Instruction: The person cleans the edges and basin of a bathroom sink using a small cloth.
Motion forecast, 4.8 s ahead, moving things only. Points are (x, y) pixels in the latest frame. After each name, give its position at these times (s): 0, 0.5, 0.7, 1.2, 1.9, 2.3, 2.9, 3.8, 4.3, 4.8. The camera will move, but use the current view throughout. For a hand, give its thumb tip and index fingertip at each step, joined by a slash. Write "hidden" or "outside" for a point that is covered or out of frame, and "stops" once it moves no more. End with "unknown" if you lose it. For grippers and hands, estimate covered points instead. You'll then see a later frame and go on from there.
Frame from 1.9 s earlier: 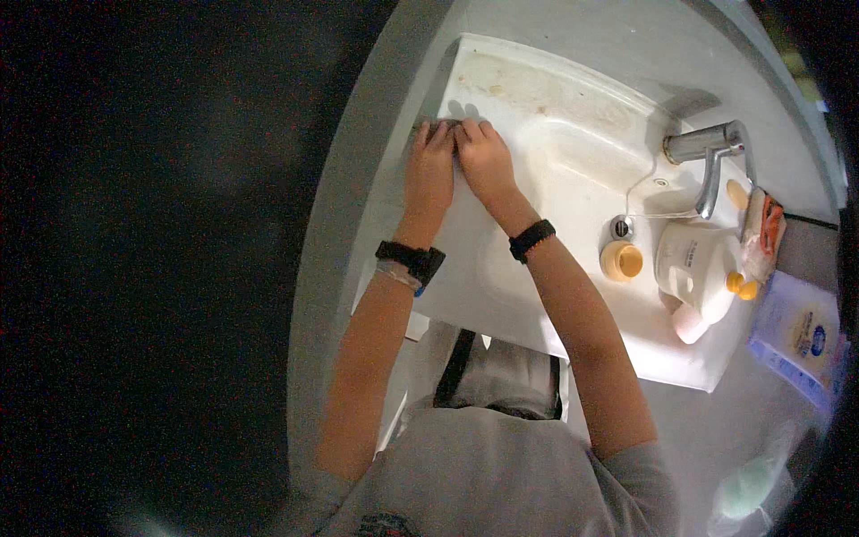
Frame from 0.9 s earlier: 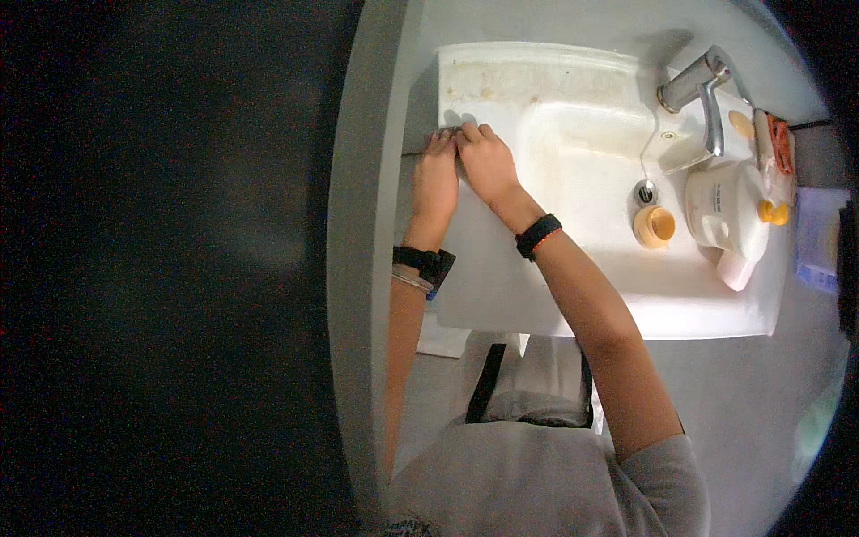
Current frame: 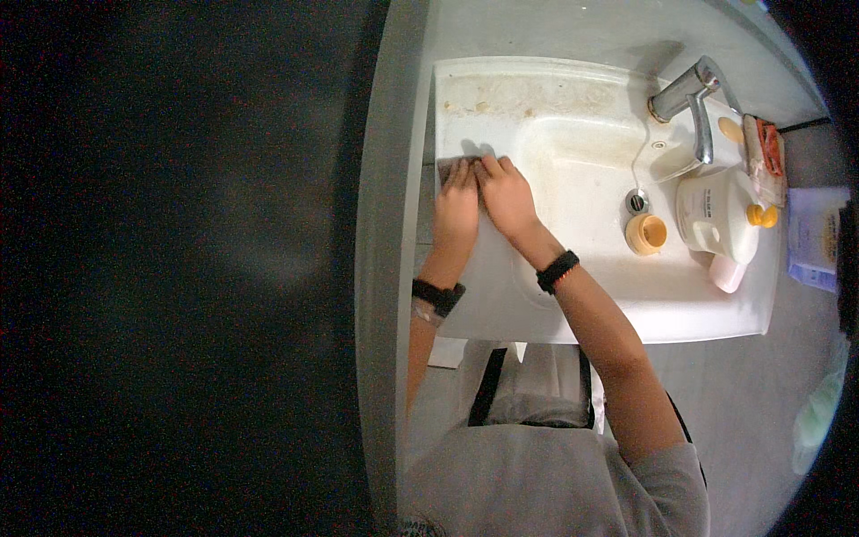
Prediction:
small gray-brown cleaning cloth: (468, 168) (468, 155) (474, 169) (484, 190) (436, 168) (430, 115) (436, 115) (444, 70) (449, 71) (445, 104)
left hand: (471, 184)/(466, 165) (471, 173)/(468, 154) (476, 188)/(472, 166) (485, 203)/(484, 179) (440, 175)/(434, 166) (434, 123)/(429, 118) (432, 124)/(430, 111) (440, 82)/(439, 72) (443, 83)/(442, 79) (452, 118)/(449, 104)
right hand: (485, 182)/(484, 173) (485, 170)/(483, 163) (490, 184)/(489, 176) (499, 202)/(497, 190) (451, 175)/(449, 167) (440, 125)/(439, 119) (442, 123)/(442, 118) (449, 82)/(447, 77) (454, 83)/(452, 77) (467, 116)/(463, 111)

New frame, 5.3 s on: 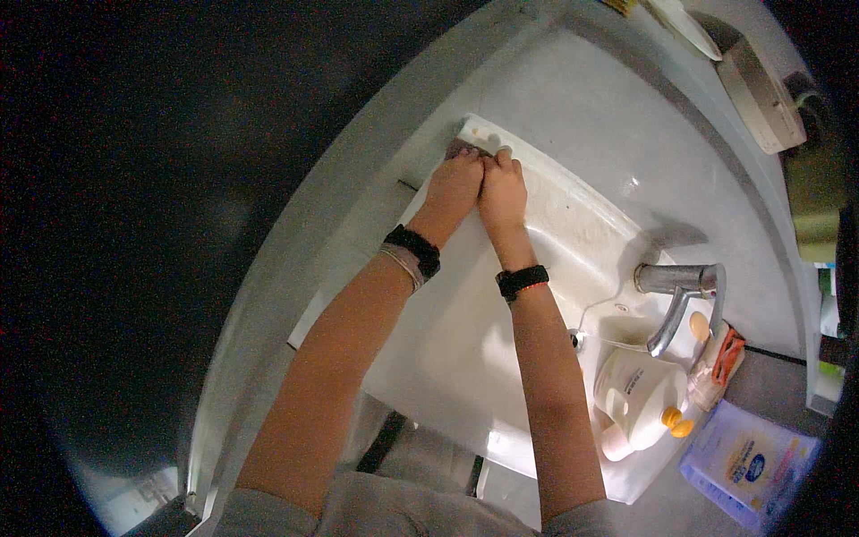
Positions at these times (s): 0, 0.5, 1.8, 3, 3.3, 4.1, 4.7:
small gray-brown cleaning cloth: (474, 156) (475, 173) (476, 171) (457, 170) (489, 198) (476, 146) (491, 169)
left hand: (475, 171)/(477, 162) (476, 189)/(477, 179) (475, 191)/(480, 179) (458, 193)/(461, 185) (491, 221)/(495, 214) (467, 169)/(473, 159) (483, 192)/(493, 181)
right hand: (487, 174)/(486, 167) (488, 193)/(489, 183) (489, 192)/(489, 182) (476, 176)/(470, 170) (511, 207)/(500, 197) (485, 160)/(482, 148) (506, 185)/(504, 171)

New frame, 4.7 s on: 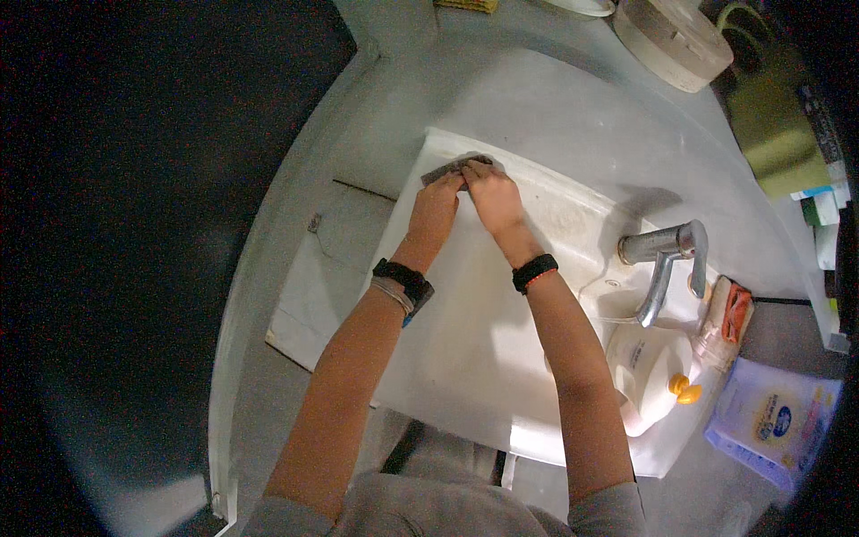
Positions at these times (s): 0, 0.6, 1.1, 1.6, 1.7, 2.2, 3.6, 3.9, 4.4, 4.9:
small gray-brown cleaning cloth: (458, 170) (486, 216) (531, 189) (523, 263) (522, 289) (588, 328) (585, 304) (588, 304) (599, 308) (604, 311)
left hand: (453, 194)/(461, 182) (479, 232)/(488, 218) (517, 194)/(521, 187) (505, 270)/(516, 258) (507, 296)/(516, 283) (527, 337)/(531, 319) (576, 296)/(575, 284) (576, 304)/(577, 286) (599, 315)/(604, 302) (594, 308)/(597, 295)
right hand: (475, 183)/(472, 171) (503, 231)/(496, 215) (539, 199)/(535, 184) (533, 274)/(526, 262) (533, 301)/(526, 289) (592, 338)/(595, 328) (611, 317)/(610, 305) (609, 318)/(616, 301) (608, 316)/(613, 302) (619, 320)/(616, 303)

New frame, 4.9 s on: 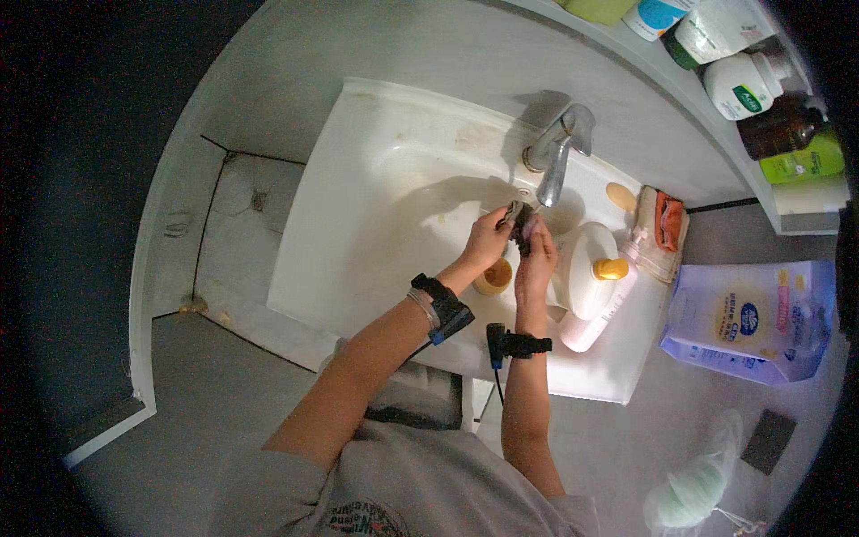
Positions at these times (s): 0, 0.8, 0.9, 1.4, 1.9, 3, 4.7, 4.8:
small gray-brown cleaning cloth: (521, 224) (516, 228) (521, 231) (514, 231) (471, 232) (393, 237) (319, 291) (317, 292)
left hand: (510, 222)/(513, 212) (513, 231)/(521, 220) (513, 232)/(521, 221) (497, 225)/(504, 206) (443, 269)/(455, 247) (303, 262)/(303, 249) (304, 312)/(311, 289) (302, 311)/(310, 289)
right hand: (536, 228)/(532, 216) (529, 218)/(523, 217) (537, 221)/(528, 219) (535, 221)/(520, 210) (486, 209)/(472, 203) (409, 199)/(383, 209) (337, 316)/(327, 294) (335, 316)/(325, 294)

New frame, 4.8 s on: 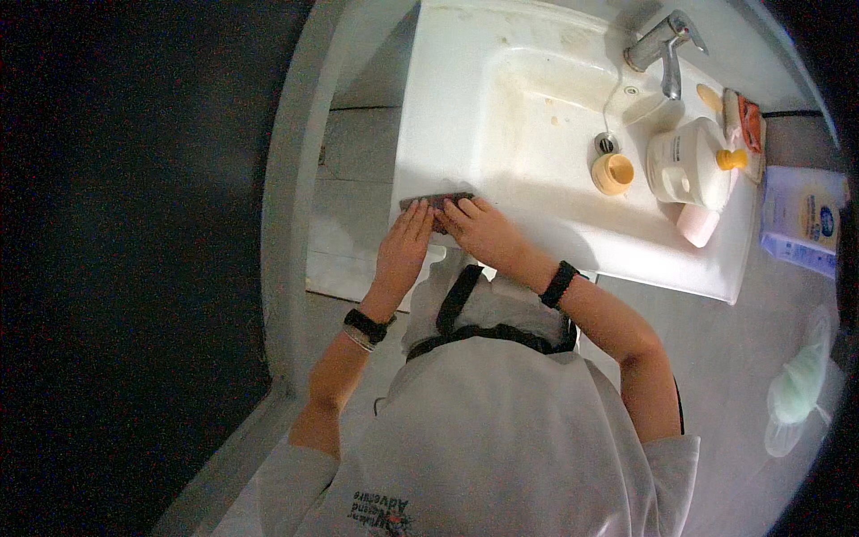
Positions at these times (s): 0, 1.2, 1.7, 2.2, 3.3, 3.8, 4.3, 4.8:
small gray-brown cleaning cloth: (438, 209) (425, 157) (444, 53) (441, 47) (416, 30) (418, 14) (417, 9) (433, 7)
left hand: (421, 235)/(429, 207) (424, 177)/(427, 150) (447, 62)/(447, 50) (441, 58)/(441, 43) (419, 34)/(421, 25) (417, 24)/(420, 15) (418, 21)/(420, 14) (434, 22)/(430, 18)
right hand: (463, 232)/(448, 209) (444, 173)/(438, 158) (461, 66)/(460, 54) (457, 62)/(458, 55) (433, 37)/(435, 32) (434, 18)/(433, 17) (436, 15)/(433, 11) (448, 11)/(445, 8)

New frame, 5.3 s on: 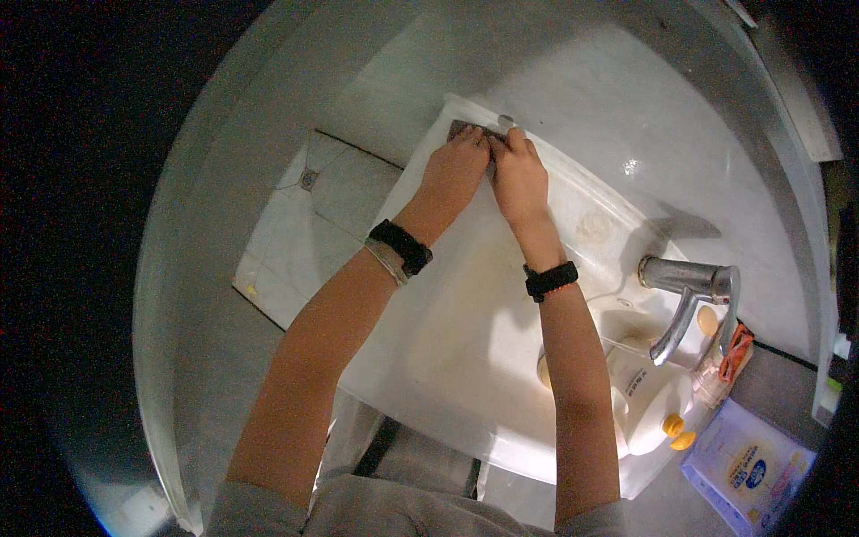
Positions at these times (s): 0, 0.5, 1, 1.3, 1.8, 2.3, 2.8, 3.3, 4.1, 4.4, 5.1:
small gray-brown cleaning cloth: (481, 137) (467, 134) (478, 153) (475, 156) (475, 159) (483, 196) (497, 184) (504, 145) (524, 158) (495, 139) (499, 205)
left hand: (473, 153)/(480, 140) (459, 153)/(465, 138) (472, 170)/(479, 151) (468, 172)/(475, 157) (466, 177)/(472, 160) (473, 216)/(483, 193) (491, 202)/(497, 181) (497, 152)/(499, 148) (520, 168)/(522, 159) (487, 150)/(493, 145) (490, 221)/(503, 204)
right hand: (498, 155)/(493, 141) (481, 153)/(479, 142) (491, 168)/(491, 157) (490, 172)/(488, 159) (490, 176)/(484, 153) (498, 220)/(498, 196) (512, 206)/(511, 187) (513, 158)/(515, 154) (534, 173)/(535, 161) (509, 152)/(507, 143) (524, 228)/(515, 205)

